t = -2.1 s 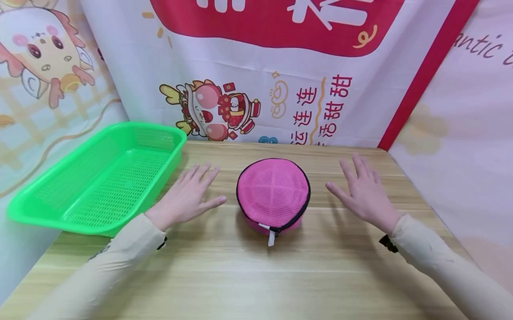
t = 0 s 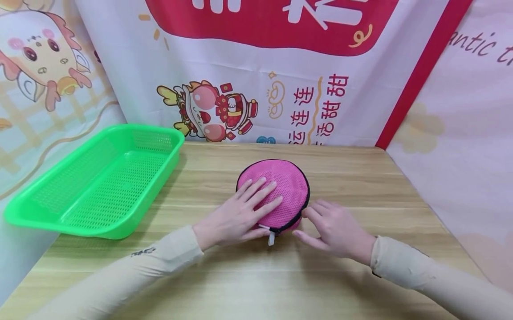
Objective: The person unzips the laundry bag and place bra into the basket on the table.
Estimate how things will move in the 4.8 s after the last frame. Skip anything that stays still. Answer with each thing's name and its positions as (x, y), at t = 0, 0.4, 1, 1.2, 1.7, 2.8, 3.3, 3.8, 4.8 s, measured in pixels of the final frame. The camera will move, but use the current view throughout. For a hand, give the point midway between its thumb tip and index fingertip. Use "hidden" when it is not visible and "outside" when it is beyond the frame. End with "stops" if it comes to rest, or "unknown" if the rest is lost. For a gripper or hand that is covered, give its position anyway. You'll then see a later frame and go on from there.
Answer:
left hand: (271, 216) (273, 219) (277, 219) (280, 218) (283, 218) (282, 219) (278, 223) (275, 219) (270, 215)
right hand: (295, 225) (288, 240) (288, 239) (289, 236) (292, 234) (291, 232) (287, 231) (283, 229) (281, 226)

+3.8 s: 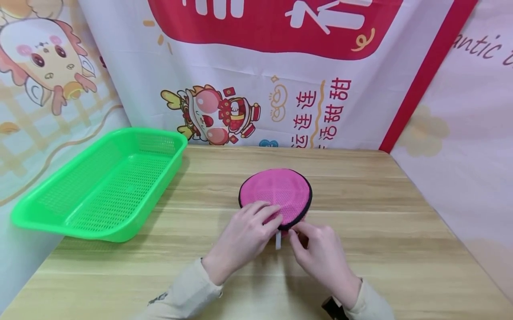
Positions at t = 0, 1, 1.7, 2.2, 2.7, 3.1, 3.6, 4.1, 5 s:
left hand: (277, 223) (272, 219) (268, 216) (267, 216) (266, 216) (270, 219) stops

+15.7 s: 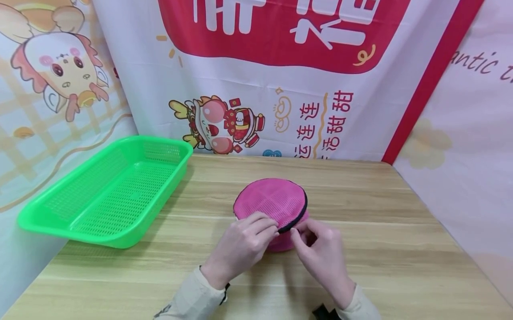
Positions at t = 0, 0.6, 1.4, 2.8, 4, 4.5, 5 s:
right hand: (291, 232) (283, 239) (281, 241) (289, 242) (288, 236) (285, 243) (285, 245)

